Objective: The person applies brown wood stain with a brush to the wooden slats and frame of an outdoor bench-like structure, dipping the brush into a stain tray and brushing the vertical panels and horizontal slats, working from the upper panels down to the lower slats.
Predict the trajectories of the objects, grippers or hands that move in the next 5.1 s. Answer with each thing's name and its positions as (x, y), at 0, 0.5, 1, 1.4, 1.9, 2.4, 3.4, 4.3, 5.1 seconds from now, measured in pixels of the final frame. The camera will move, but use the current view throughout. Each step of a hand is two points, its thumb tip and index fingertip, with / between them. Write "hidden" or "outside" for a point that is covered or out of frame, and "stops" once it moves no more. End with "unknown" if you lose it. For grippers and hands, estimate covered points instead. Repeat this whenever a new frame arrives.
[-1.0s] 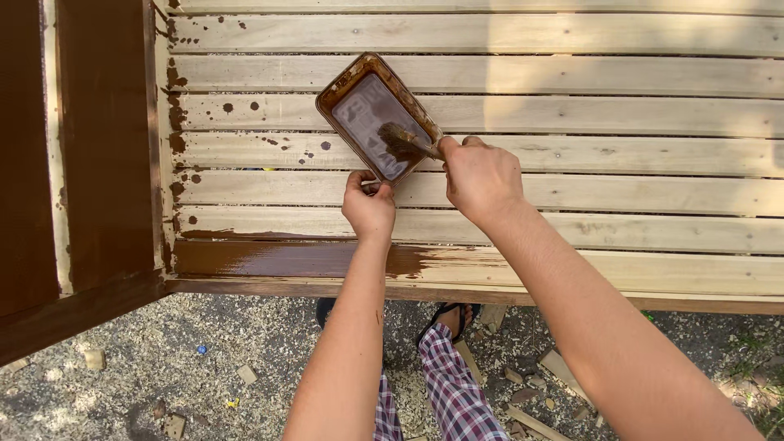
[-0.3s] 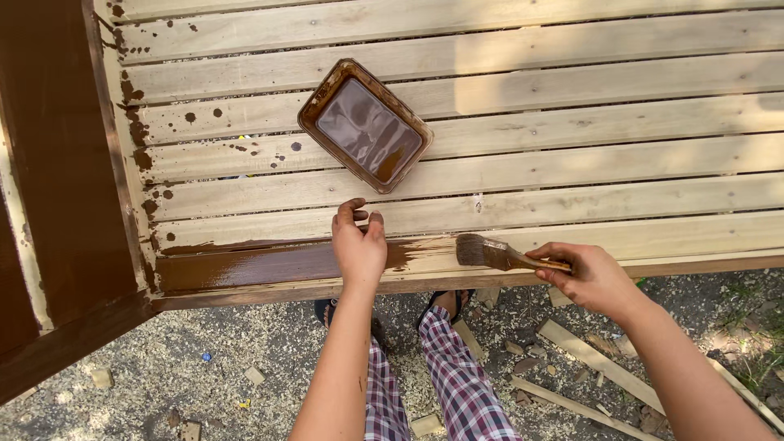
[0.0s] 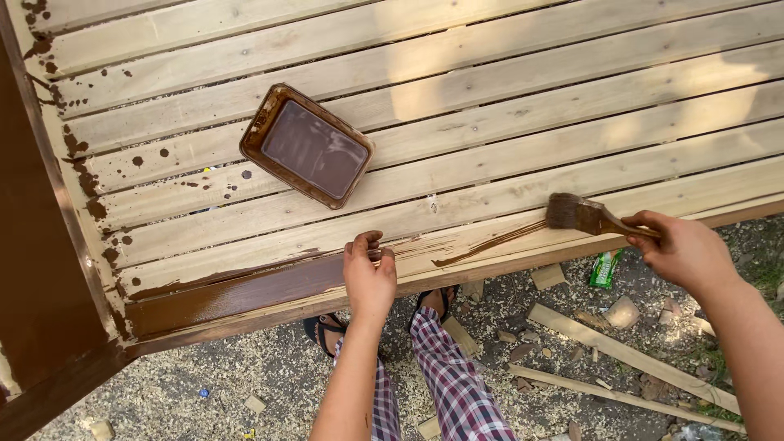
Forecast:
wooden-handled paintbrush: (595, 218) (495, 265) (594, 238) (408, 281) (424, 277) (493, 253) (361, 284) (468, 253) (343, 287)
left hand: (385, 250)/(378, 234) (406, 242)/(402, 228) (391, 249)/(391, 235) (390, 254)/(391, 241) (398, 257)/(401, 244) (379, 257)/(381, 244) (336, 253)/(337, 242) (330, 257)/(332, 245) (329, 255)/(331, 243)
right hand: (631, 239)/(631, 223) (494, 311)/(495, 297) (573, 271)/(582, 265) (417, 322)/(420, 298) (434, 316)/(436, 300) (499, 255)/(510, 242) (362, 285)/(370, 258) (452, 247)/(461, 246) (335, 293)/(341, 265)

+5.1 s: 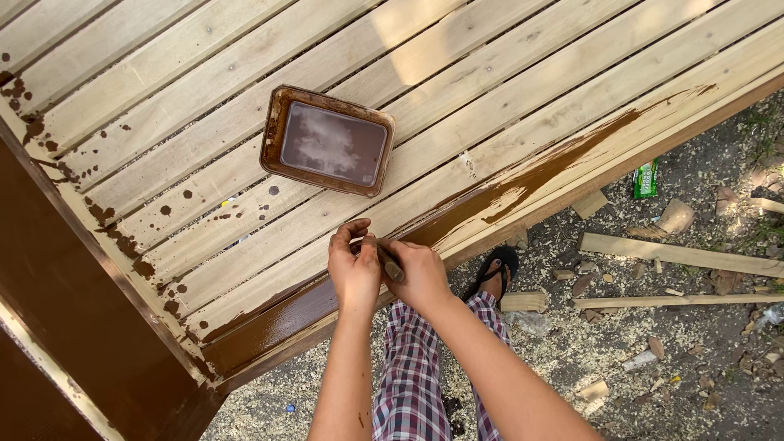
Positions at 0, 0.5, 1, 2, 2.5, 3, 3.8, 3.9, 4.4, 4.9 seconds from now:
wooden-handled paintbrush: (390, 262) (475, 222) (482, 196) (504, 178) (335, 272) (600, 133) (526, 148) (606, 115) (469, 195) (614, 110)
left hand: (367, 235)/(365, 223) (361, 229)/(358, 216) (343, 226)/(341, 214) (323, 225)/(321, 215) (296, 223)/(296, 213) (370, 211)/(367, 202) (396, 212)/(394, 203) (416, 206)/(414, 197) (412, 209)/(412, 201) (423, 175)/(424, 167)
right hand: (384, 270)/(381, 241) (484, 234)/(468, 217) (503, 213)/(504, 195) (522, 198)/(519, 174) (361, 286)/(353, 275) (583, 148)/(603, 136) (533, 173)/(545, 153) (608, 135)/(620, 111) (465, 209)/(477, 200) (586, 126)/(605, 115)

